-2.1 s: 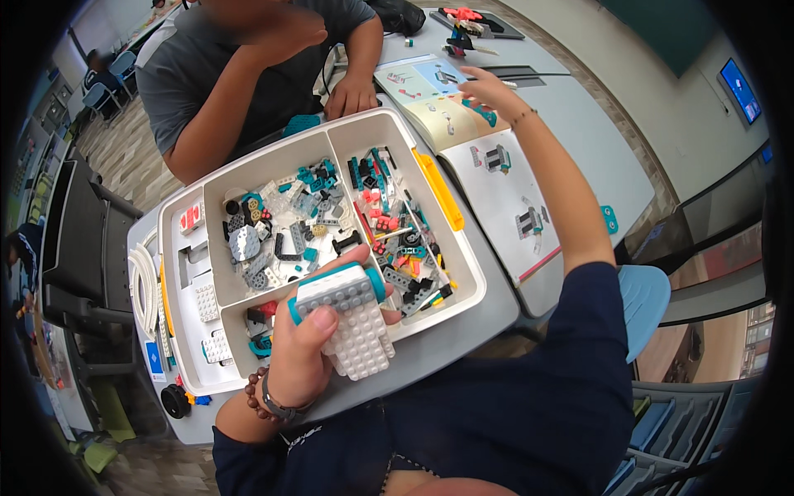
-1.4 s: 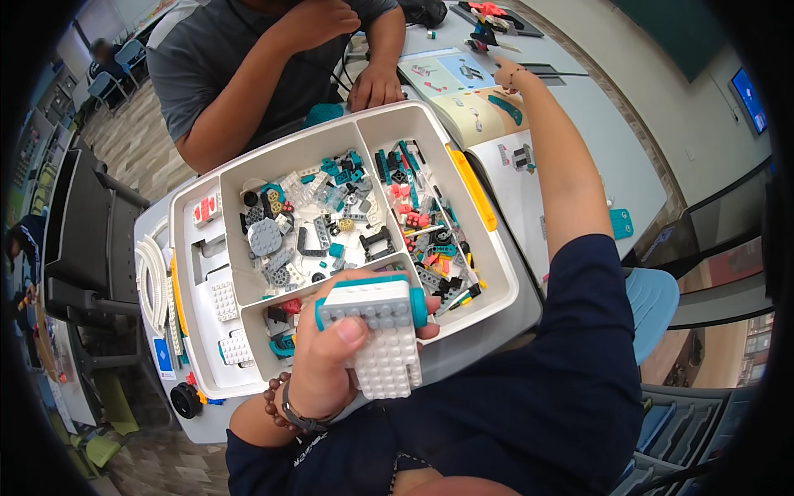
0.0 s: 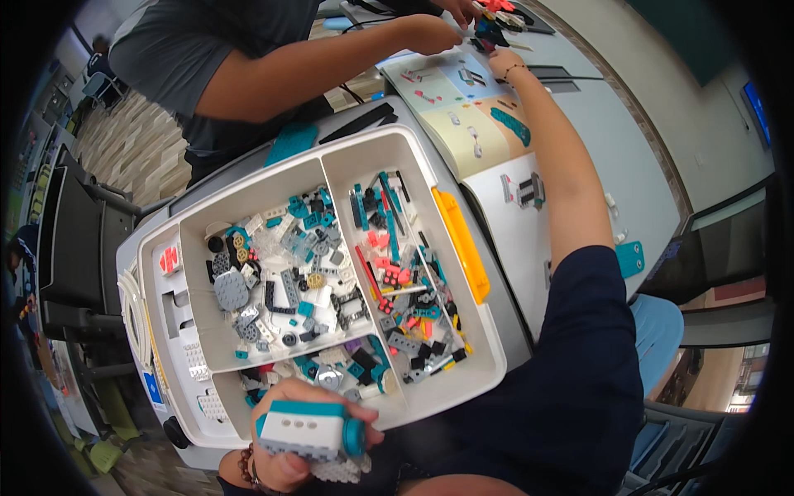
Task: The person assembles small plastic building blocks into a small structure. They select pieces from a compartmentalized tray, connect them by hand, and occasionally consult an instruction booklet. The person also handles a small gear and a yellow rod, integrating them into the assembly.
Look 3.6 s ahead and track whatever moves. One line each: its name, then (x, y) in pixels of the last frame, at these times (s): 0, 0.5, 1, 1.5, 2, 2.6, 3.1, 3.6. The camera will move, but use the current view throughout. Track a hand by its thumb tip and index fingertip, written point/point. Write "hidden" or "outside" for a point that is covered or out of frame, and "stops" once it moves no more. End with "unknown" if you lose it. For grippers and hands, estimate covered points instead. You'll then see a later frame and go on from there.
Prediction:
teal and white motor block assembly: (310, 434) (305, 479) (315, 460) (336, 453) (342, 453) (326, 457) (321, 397) (332, 415)
flat black tile: hidden hidden hidden hidden hidden hidden (465, 98) (387, 387)
left hand: (286, 460)/(325, 398) outside/(294, 421) (366, 476)/(296, 467) (354, 469)/(309, 439) (360, 473)/(317, 429) (292, 459)/(294, 419) (262, 415)/(279, 324) (285, 426)/(302, 329)
right hand: (489, 61)/(490, 59) (404, 493)/(350, 436) (356, 465)/(303, 430) (368, 461)/(331, 436) (372, 465)/(345, 444) (440, 159)/(421, 148) (466, 106)/(473, 102) (414, 397)/(393, 374)

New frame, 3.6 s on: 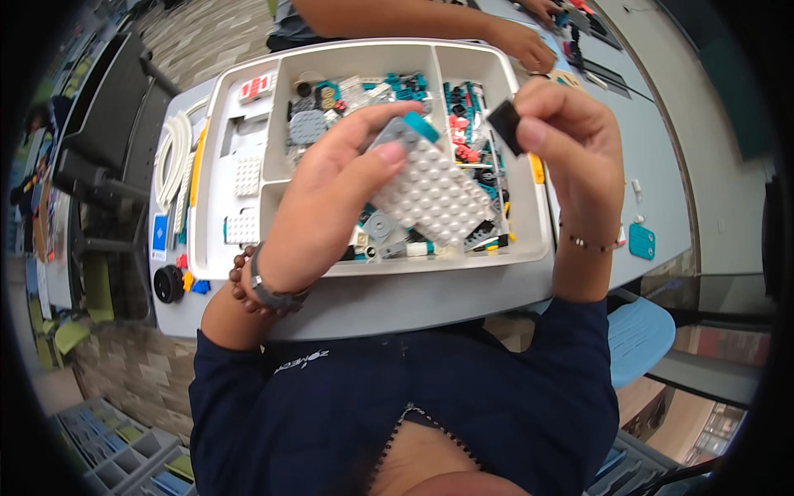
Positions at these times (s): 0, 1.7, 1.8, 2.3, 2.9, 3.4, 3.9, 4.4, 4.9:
teal and white motor block assembly: (426, 184) (444, 197) (443, 198) (432, 202) (421, 207) (412, 196) (404, 183) (384, 111) (394, 119)
flat black tile: (505, 126) (457, 227) (454, 225) (430, 226) (427, 237) (416, 225) (402, 198) (357, 76) (410, 150)
left hand: (399, 148)/(419, 109) (405, 235)/(418, 138) (411, 235)/(425, 144) (397, 239)/(398, 152) (395, 252)/(379, 171) (391, 242)/(378, 159) (387, 198)/(367, 143) (322, 98)/(371, 84) (378, 173)/(347, 76)
right hand: (527, 133)/(513, 115) (449, 235)/(464, 147) (449, 238)/(456, 147) (445, 241)/(447, 164) (472, 243)/(489, 210) (467, 227)/(490, 198) (515, 118)/(513, 99) (537, 80)/(534, 71) (557, 70)/(549, 51)

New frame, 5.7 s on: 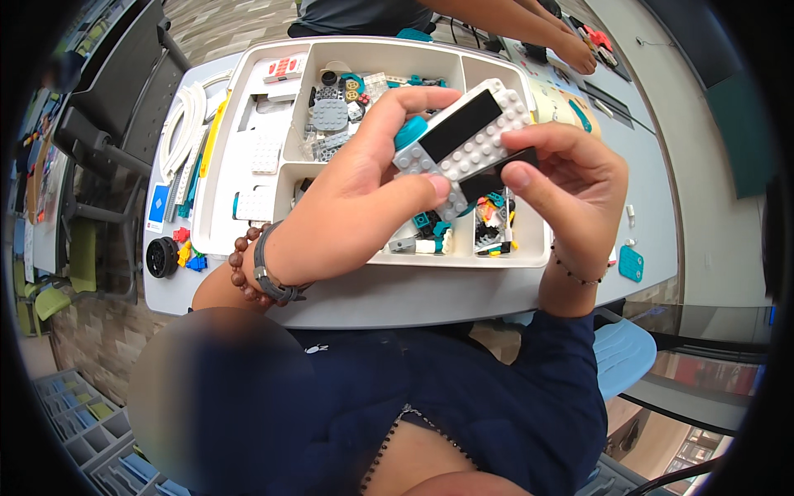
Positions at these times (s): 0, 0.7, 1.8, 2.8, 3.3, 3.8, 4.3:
teal and white motor block assembly: (462, 149) (445, 136) (438, 173) (460, 167) (618, 102) (627, 159) (616, 160)
flat black tile: (460, 125) (429, 123) (406, 183) (455, 129) (628, 95) (634, 156) (623, 157)
flat black tile: (496, 176) (466, 164) (433, 217) (463, 180) (614, 103) (622, 155) (614, 157)
left hand: (448, 178)/(455, 102) (446, 190)/(435, 90) (428, 227)/(407, 111) (433, 151)/(439, 102) (404, 259)/(421, 143) (383, 321)/(401, 312) (383, 309)/(401, 307)
right hand: (503, 173)/(509, 133) (470, 185)/(550, 72) (447, 242)/(445, 160) (504, 220)/(480, 104) (614, 125)/(634, 107) (618, 165)/(639, 166) (613, 167)/(627, 166)

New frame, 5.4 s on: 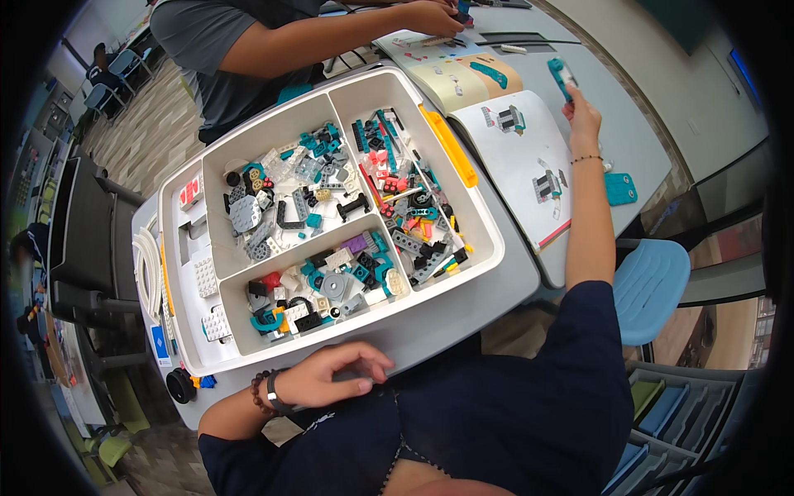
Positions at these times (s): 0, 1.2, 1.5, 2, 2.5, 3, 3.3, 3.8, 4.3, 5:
teal and white motor block assembly: (563, 79) (370, 355) (380, 373) (389, 370) (388, 368) (389, 365) (381, 359) (326, 303) (347, 277) (357, 278)
flat black tile: hidden (363, 318) (372, 338) hidden hidden hidden hidden hidden hidden hidden
flat black tile: hidden (373, 351) (385, 371) (392, 359) (392, 354) (391, 347) (381, 341) (312, 283) (343, 239) (353, 237)
yellow axle rod: hidden hidden hidden hidden hidden (409, 222) (392, 220) (392, 262) (386, 262) (385, 291)
left hand: (370, 388)/(389, 369) (379, 393)/(364, 327) (383, 405)/(373, 356) (390, 410)/(387, 344) (393, 405)/(386, 341) (393, 397)/(388, 337) (390, 391)/(383, 338) (362, 332)/(301, 273) (370, 300)/(322, 237) (338, 292)/(336, 243)
right hand: (566, 87)/(565, 94) (425, 202)/(409, 204) (427, 183)/(413, 187) (428, 187)/(418, 190) (421, 201)/(418, 201) (423, 209)/(418, 207) (411, 215)/(407, 210) (423, 259)/(414, 245) (406, 260)/(403, 248) (403, 284)/(409, 278)

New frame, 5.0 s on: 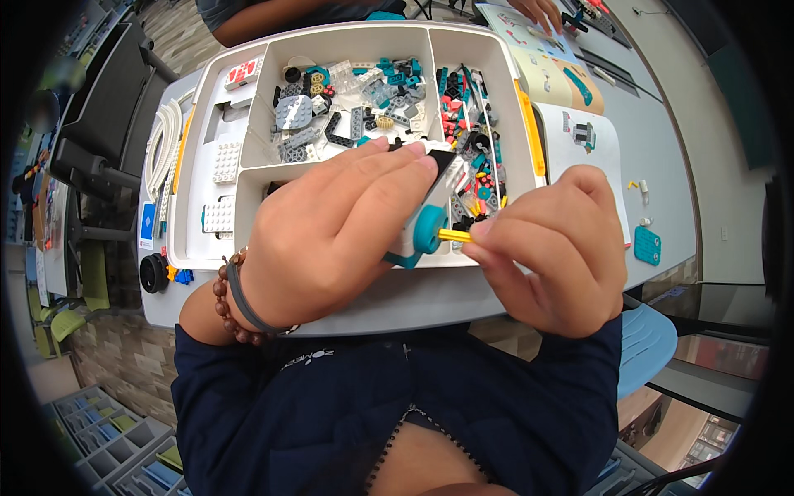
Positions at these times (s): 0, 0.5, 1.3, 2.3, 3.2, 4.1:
teal and white motor block assembly: (424, 211) (418, 204) (439, 252) (276, 155) (224, 141) (244, 146)
flat black tile: (439, 165) (426, 155) hidden hidden hidden hidden
yellow axle rod: (455, 236) (447, 227) (458, 270) (272, 107) (262, 104) (317, 183)
left hand: (389, 220)/(424, 162) (390, 211)/(416, 162) (416, 269)/(432, 205) (249, 180)/(245, 69) (178, 115)/(212, 54) (223, 150)/(236, 72)
right hand: (472, 237)/(495, 231) (465, 230)/(481, 225) (456, 285)/(465, 260) (492, 144)/(484, 140) (486, 175)/(479, 172) (508, 164)/(500, 142)

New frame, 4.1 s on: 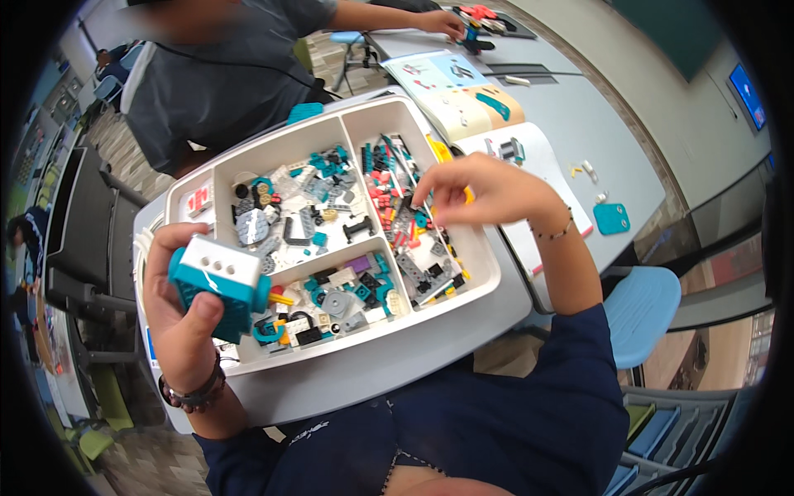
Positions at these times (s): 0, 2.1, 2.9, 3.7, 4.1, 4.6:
teal and white motor block assembly: (221, 285) (346, 349) (114, 304) (112, 302) (176, 283) (207, 338)
yellow axle rod: (280, 299) hidden (143, 307) (146, 315) (210, 254) (256, 328)
yellow axle rod: hidden (354, 339) (79, 276) (72, 272) (123, 256) (145, 316)
small tan gear: hidden hidden hidden hidden (253, 300) (287, 304)
left hand: (209, 299)/(195, 222) (372, 372)/(322, 314) (108, 294)/(82, 261) (78, 294)/(76, 248) (110, 260)/(154, 212) (149, 343)/(183, 252)
right hand: (437, 218)/(425, 201) (357, 337)/(351, 335) (257, 198)/(255, 191) (274, 193)/(275, 181) (252, 305)/(243, 264) (297, 300)/(266, 280)

